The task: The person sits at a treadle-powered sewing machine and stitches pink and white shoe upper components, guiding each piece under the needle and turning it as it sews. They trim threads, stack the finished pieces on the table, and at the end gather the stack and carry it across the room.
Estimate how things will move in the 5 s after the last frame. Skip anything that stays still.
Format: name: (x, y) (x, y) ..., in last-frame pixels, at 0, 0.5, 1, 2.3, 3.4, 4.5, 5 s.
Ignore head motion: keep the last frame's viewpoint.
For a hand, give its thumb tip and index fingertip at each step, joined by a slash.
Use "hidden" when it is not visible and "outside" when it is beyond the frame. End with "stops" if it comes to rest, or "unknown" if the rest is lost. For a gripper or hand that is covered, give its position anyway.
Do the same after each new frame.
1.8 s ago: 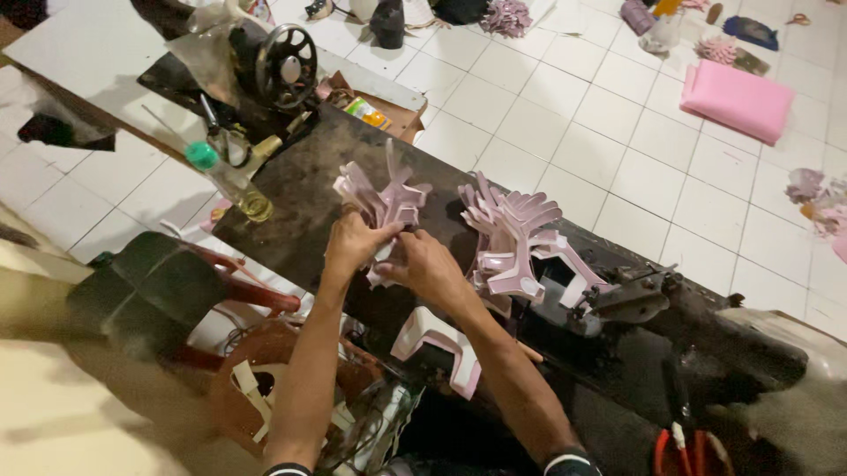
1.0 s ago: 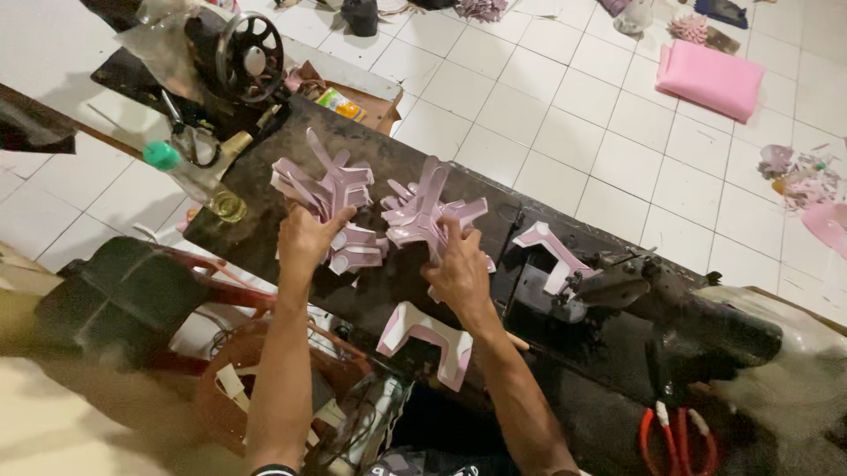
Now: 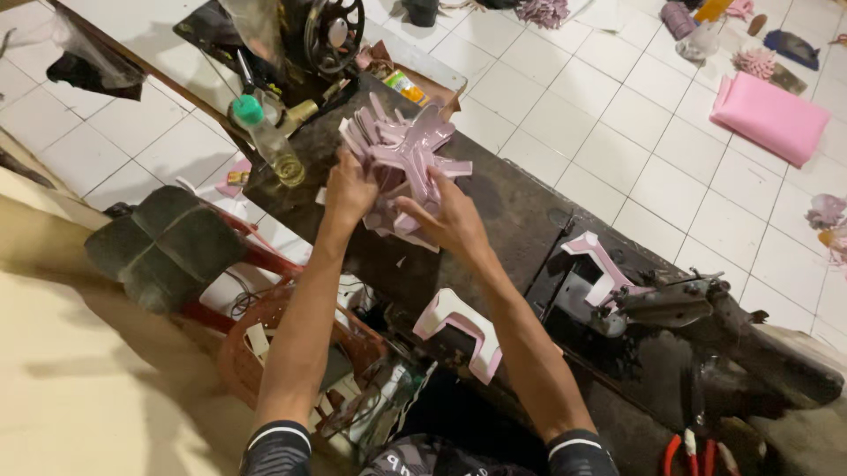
white and pink U-shaped piece: (461, 324) (464, 327) outside outside stops
single pink shoe upper: (600, 264) (600, 264) (600, 264) (593, 265) (592, 256) (545, 262) (542, 262)
red-handled scissors: (695, 440) (695, 440) (695, 440) (695, 440) (695, 440) (568, 398) (556, 359)
left hand: (375, 165)/(345, 145) (472, 239)/(467, 218) (709, 467)/(732, 459) (588, 278)/(598, 271) (590, 242)/(578, 236) (540, 254)/(528, 246) (537, 253)/(526, 247)
right hand: (398, 202)/(431, 163) (465, 326)/(483, 298) outside outside outside (587, 398)/(548, 385) (542, 355)/(562, 344)

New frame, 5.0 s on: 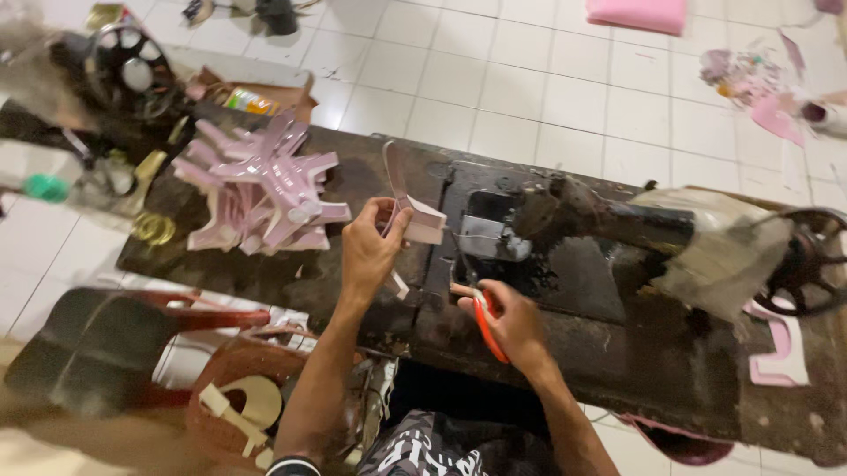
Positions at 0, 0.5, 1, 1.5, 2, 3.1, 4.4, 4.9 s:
stack of pink shoe uppers: (251, 192) (251, 192) (251, 192) (262, 174) (292, 176) (549, 370) outside outside
single pink shoe upper: (412, 218) (395, 236) (370, 185) (305, 204) hidden hidden hidden hidden
red-handled scissors: (480, 303) (450, 259) (472, 268) (472, 268) (472, 268) hidden outside outside
left hand: (408, 211)/(401, 209) (388, 226)/(374, 220) (332, 214)/(315, 209) (280, 188)/(285, 176) (314, 186)/(304, 177) (515, 399)/(542, 360) outside outside
right hand: (465, 304)/(484, 285) (442, 277)/(464, 242) (369, 224)/(371, 212) (290, 202)/(295, 176) (312, 219)/(307, 196) (525, 421)/(554, 397) outside outside

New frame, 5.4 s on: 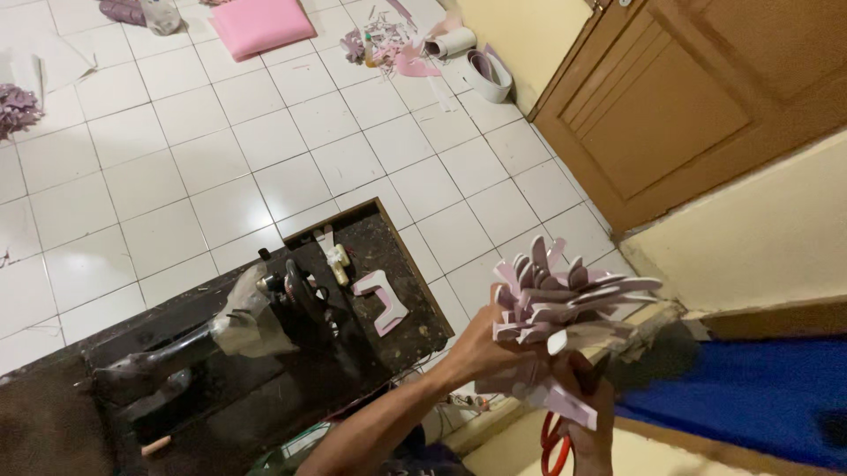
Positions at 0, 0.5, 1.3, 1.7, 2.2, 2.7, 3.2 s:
stack of pink shoe uppers: (556, 324) (553, 296) (454, 153) (445, 72) (417, 28) outside outside
red-handled scissors: (560, 426) (534, 308) (506, 183) (481, 102) (466, 57) (392, 4) outside
left hand: (548, 350)/(547, 318) (553, 317)/(548, 279) (465, 142)/(452, 133) (471, 25)/(445, 16) (430, 9)/(416, 7) outside outside
right hand: (558, 364)/(555, 369) (564, 319)/(561, 314) (481, 178)/(472, 175) (461, 100)/(452, 106) (440, 41)/(438, 55) outside outside

